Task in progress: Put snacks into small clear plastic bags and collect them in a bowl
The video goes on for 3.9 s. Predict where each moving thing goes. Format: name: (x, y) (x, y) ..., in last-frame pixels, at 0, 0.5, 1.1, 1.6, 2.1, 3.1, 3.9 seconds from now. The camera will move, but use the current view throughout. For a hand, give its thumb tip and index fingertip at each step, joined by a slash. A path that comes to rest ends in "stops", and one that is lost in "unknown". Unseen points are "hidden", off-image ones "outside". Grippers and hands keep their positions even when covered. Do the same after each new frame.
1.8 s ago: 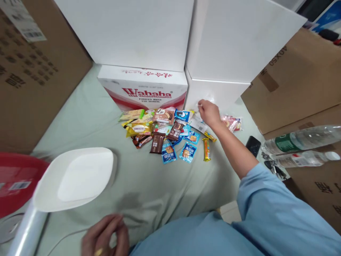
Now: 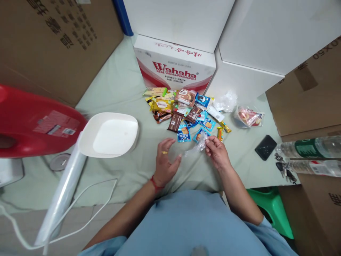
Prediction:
clear plastic bag: (196, 147) (192, 150) (192, 150) (189, 150) (192, 148) (176, 145) (177, 162)
left hand: (182, 154)/(177, 141) (180, 143)/(177, 147) (177, 143)/(175, 149) (184, 154)/(179, 150) (176, 146)/(174, 149) (200, 161)/(191, 153) (172, 171)/(167, 171)
right hand: (205, 140)/(206, 140) (207, 143)/(206, 144) (210, 142)/(207, 145) (195, 143)/(196, 144) (213, 143)/(211, 144) (201, 161)/(195, 159) (184, 151)/(186, 146)

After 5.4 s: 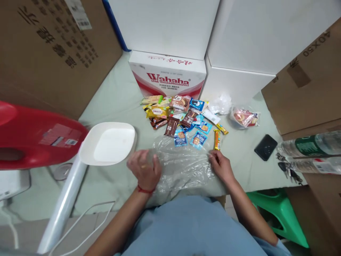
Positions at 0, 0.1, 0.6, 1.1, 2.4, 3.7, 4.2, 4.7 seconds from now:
clear plastic bag: (181, 166) (185, 164) (186, 170) (185, 171) (180, 174) (179, 167) (177, 157) (174, 156)
reddish-brown snack packet: (180, 102) (180, 102) (180, 102) (204, 128) (177, 159) stops
left hand: (156, 155)/(151, 148) (161, 160)/(164, 154) (167, 164)/(169, 152) (166, 164)/(169, 153) (168, 166)/(170, 152) (152, 184)/(160, 169) (152, 161)/(151, 159) (150, 154)/(147, 152)
right hand: (212, 155)/(211, 154) (215, 152)/(214, 150) (181, 107)/(182, 93) (206, 126)/(201, 127) (181, 167)/(174, 153) (203, 176)/(199, 174) (202, 153)/(201, 151) (186, 154)/(183, 156)

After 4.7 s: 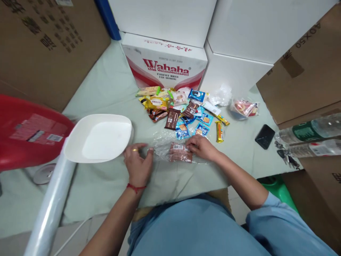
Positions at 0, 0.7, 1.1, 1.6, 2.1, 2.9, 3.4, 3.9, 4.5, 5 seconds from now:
clear plastic bag: (177, 150) (179, 150) (173, 150) (181, 153) (190, 153) (177, 149) (223, 125) (244, 105) (248, 99) (248, 99)
reddish-brown snack packet: (181, 152) (181, 151) (179, 152) (181, 153) (188, 153) (177, 149) (224, 125) (244, 105) (248, 99) (248, 99)
left hand: (151, 148)/(148, 147) (175, 159)/(181, 151) (171, 162)/(176, 163) (168, 150)/(164, 150) (185, 165)/(191, 155) (154, 175)/(159, 164) (153, 185)/(157, 180) stops
right hand: (189, 147)/(186, 149) (184, 135)/(183, 130) (185, 160)/(173, 157) (186, 162)/(174, 158) (203, 156)/(200, 149) (164, 159)/(170, 151) (233, 123)/(232, 116) (248, 99)/(249, 97) (240, 114)/(236, 107) (222, 95)/(220, 93)

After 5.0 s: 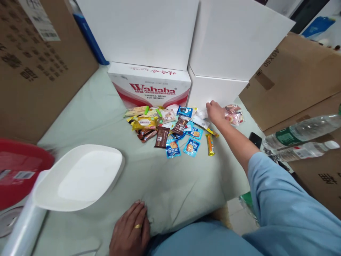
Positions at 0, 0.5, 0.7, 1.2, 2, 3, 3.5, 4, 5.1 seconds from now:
clear plastic bag: hidden (211, 117) (206, 136) (193, 157) (188, 158) (200, 161) (222, 149) (193, 170) (186, 175)
left hand: (144, 214)/(148, 208) (150, 206)/(154, 200) (173, 177)/(174, 173) (190, 161)/(186, 159) (183, 159)/(180, 159) (194, 160)/(190, 154) (204, 146)/(200, 139) (188, 174)/(187, 172) (169, 160)/(168, 160)
right hand: (208, 109)/(206, 107) (217, 122)/(218, 124) (211, 146)/(213, 145) (203, 160)/(204, 160) (211, 136)/(212, 129) (216, 126)/(213, 124) (228, 154)/(228, 154) (200, 165)/(199, 168) (198, 157)/(200, 159)

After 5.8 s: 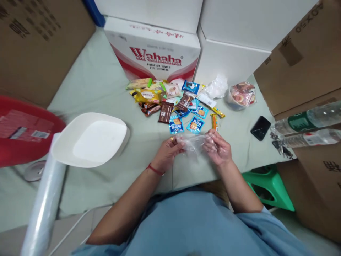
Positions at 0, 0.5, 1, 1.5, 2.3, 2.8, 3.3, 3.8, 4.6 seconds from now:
clear plastic bag: (193, 145) (195, 141) (200, 145) (188, 149) (179, 145) (176, 147) (190, 159) (190, 159) (182, 155)
left hand: (186, 143)/(184, 142) (176, 139)/(173, 140) (187, 142)/(183, 144) (164, 145)/(161, 146) (152, 143)/(149, 132) (180, 164)/(182, 170) (170, 157)/(165, 161) (170, 163)/(163, 167) (153, 163)/(165, 152)
right hand: (211, 137)/(210, 136) (219, 136)/(220, 135) (224, 138)/(224, 136) (219, 147)/(219, 139) (194, 162)/(191, 159) (195, 154)/(193, 159) (214, 148)/(211, 150) (201, 142)/(205, 129) (202, 135)/(202, 138)

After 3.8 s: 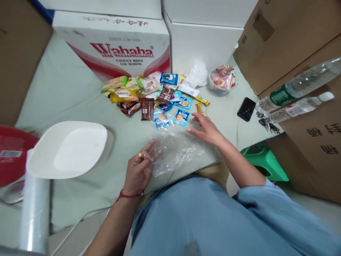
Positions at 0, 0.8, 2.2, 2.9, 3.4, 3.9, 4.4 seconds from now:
clear plastic bag: (177, 149) (171, 148) (182, 144) (173, 154) (171, 156) (176, 154) (174, 156)
yellow snack packet: (124, 95) (124, 95) (124, 95) (124, 95) (118, 95) (176, 128) (172, 142)
left hand: (157, 156)/(150, 162) (142, 161)/(153, 148) (159, 142)/(158, 135) (154, 147)/(146, 134) stops
right hand: (187, 131)/(189, 118) (188, 125)/(189, 128) (157, 187)/(150, 179) (170, 146)/(165, 147) (130, 101)/(119, 89) (172, 120)/(171, 125) (178, 148)/(170, 140)

